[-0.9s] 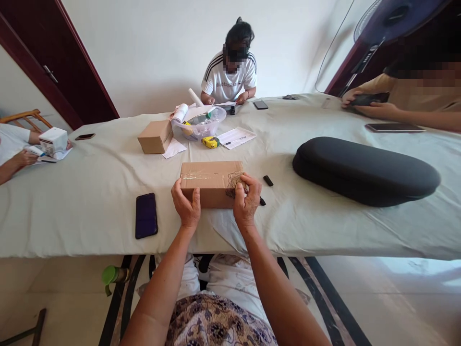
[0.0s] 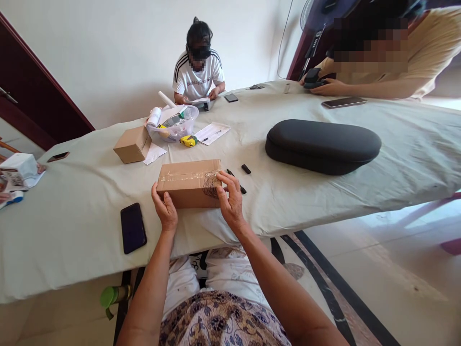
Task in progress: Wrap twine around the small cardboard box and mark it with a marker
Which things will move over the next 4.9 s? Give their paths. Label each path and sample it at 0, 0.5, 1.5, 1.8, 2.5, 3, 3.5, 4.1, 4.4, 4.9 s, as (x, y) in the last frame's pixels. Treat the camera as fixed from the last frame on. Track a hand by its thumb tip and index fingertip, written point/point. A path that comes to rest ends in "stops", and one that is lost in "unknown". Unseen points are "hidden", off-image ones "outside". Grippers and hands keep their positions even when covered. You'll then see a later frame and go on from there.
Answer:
taped cardboard box with black scribbles: (189, 184) (185, 177) (189, 179) (186, 178) (189, 174) (185, 176) (186, 177) (183, 176) (179, 178) (184, 181)
left hand: (164, 193)/(155, 182) (187, 199)/(174, 185) (185, 197)/(181, 182) (179, 194)/(177, 181) (188, 201)/(177, 186) (184, 204)/(165, 191) (189, 204)/(162, 188) (182, 202)/(162, 188) (173, 200)/(162, 188) (173, 201)/(165, 187)
right hand: (220, 187)/(215, 177) (199, 198)/(192, 190) (210, 186)/(206, 179) (208, 195)/(205, 189) (206, 201)/(205, 200) (199, 211)/(196, 204) (196, 218)/(192, 206) (197, 215)/(193, 206) (214, 196)/(209, 195) (201, 193)/(216, 168)

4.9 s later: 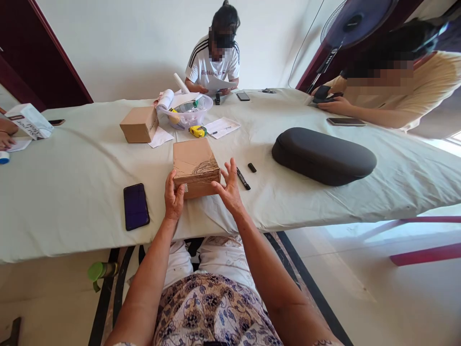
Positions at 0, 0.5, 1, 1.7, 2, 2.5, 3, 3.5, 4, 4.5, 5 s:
black marker pen: (243, 179) (243, 179) (243, 179) (237, 178) (238, 182) (223, 187) (211, 192) (235, 188) (235, 176) stops
left hand: (182, 185)/(174, 171) (179, 186)/(172, 172) (178, 185)/(172, 172) (180, 184)/(172, 171) (179, 183)/(170, 170) (179, 183)/(170, 169) (180, 183)/(171, 170) (180, 183)/(172, 170) (180, 183)/(172, 171) (169, 189)/(162, 174) (129, 206)/(123, 208)
right hand: (212, 181)/(229, 159) (204, 178)/(208, 168) (205, 176)/(206, 166) (236, 181)/(231, 178) (230, 188)/(234, 177) (222, 207)/(217, 196) (204, 197)/(201, 197) (228, 184)/(223, 186) (227, 179)/(226, 174) (228, 183)/(231, 178) (233, 180)/(236, 174)

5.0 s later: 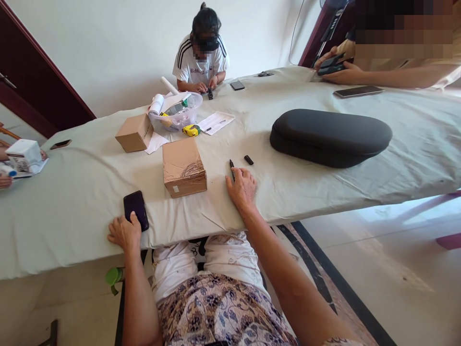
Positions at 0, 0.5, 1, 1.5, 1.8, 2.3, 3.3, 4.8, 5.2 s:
smartphone with dark purple screen: (136, 211) (151, 209) (155, 211) (156, 210) (158, 212) (153, 212) (198, 203) (137, 211) (137, 211)
left hand: (130, 215)/(126, 217) (137, 211)/(140, 209) (144, 208)/(144, 211) (144, 206)/(146, 208) (144, 207)/(147, 208) (139, 211)/(141, 213) (182, 199)/(179, 201) (176, 180)/(167, 171) (176, 184)/(173, 174)
right hand: (229, 177)/(231, 170) (232, 175)/(235, 167) (234, 174)/(236, 167) (204, 204)/(199, 202) (163, 235)/(161, 215) (168, 234)/(162, 213) (210, 232)/(204, 221) (216, 191)/(209, 178) (220, 183)/(222, 172)

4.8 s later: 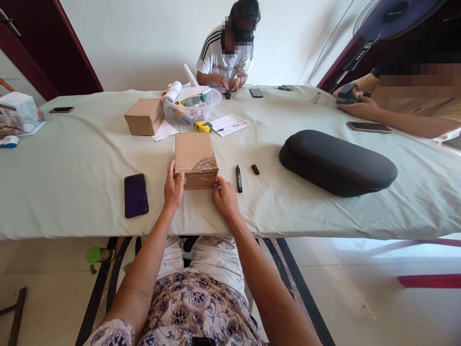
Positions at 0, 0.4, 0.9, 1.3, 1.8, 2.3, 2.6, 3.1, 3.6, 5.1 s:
left hand: (182, 171)/(173, 160) (181, 175)/(179, 164) (181, 177)/(182, 169) (189, 178)/(187, 173) (187, 178)/(189, 173) (188, 179)/(189, 174) (188, 179)/(189, 174) (188, 179)/(189, 175) (187, 179)/(188, 183) (191, 181)/(192, 183)
right hand: (217, 190)/(213, 176) (226, 184)/(230, 173) (212, 186)/(215, 173) (214, 186)/(217, 172) (213, 186)/(216, 173) (215, 185)/(217, 173) (214, 185)/(217, 173) (215, 185)/(217, 174) (215, 185)/(216, 174) (221, 184)/(221, 174)

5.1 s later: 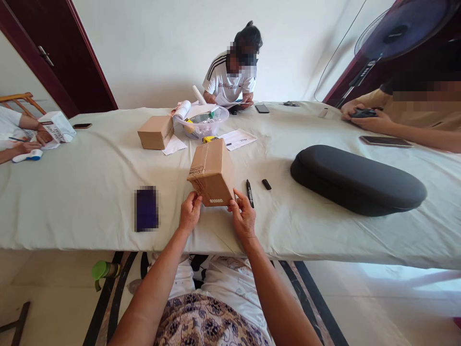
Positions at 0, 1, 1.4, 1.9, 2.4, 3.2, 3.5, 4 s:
taped cardboard box with black scribbles: (211, 173) (209, 180) (211, 179) (202, 177) stops
left hand: (199, 198)/(200, 199) (184, 197)/(185, 189) (185, 196)/(187, 190) (184, 197)/(174, 184) (189, 198)/(187, 190) (196, 197)/(203, 187) (190, 196)/(198, 185) (192, 196)/(191, 187)
right hand: (230, 202)/(230, 192) (233, 202)/(231, 193) (229, 201)/(230, 191) (218, 206)/(223, 191) (216, 206)/(216, 206) (211, 209)/(211, 213) (228, 202)/(230, 195) (228, 201)/(227, 197)

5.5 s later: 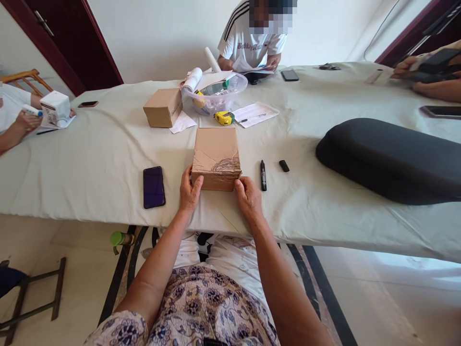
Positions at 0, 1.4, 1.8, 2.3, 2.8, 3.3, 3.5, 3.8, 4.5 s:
left hand: (200, 176)/(193, 165) (191, 174)/(192, 169) (191, 174)/(191, 164) (190, 173)/(190, 165) (191, 176)/(186, 165) (191, 175)/(185, 158) (192, 175)/(186, 158) (193, 175)/(187, 159) (196, 175)/(188, 160)
right hand: (237, 180)/(235, 186) (238, 179)/(237, 189) (237, 177)/(236, 187) (236, 177)/(232, 184) (232, 176)/(228, 182) (232, 176)/(227, 182) (232, 176)/(227, 182) (234, 177)/(229, 180) (220, 171)/(235, 161)

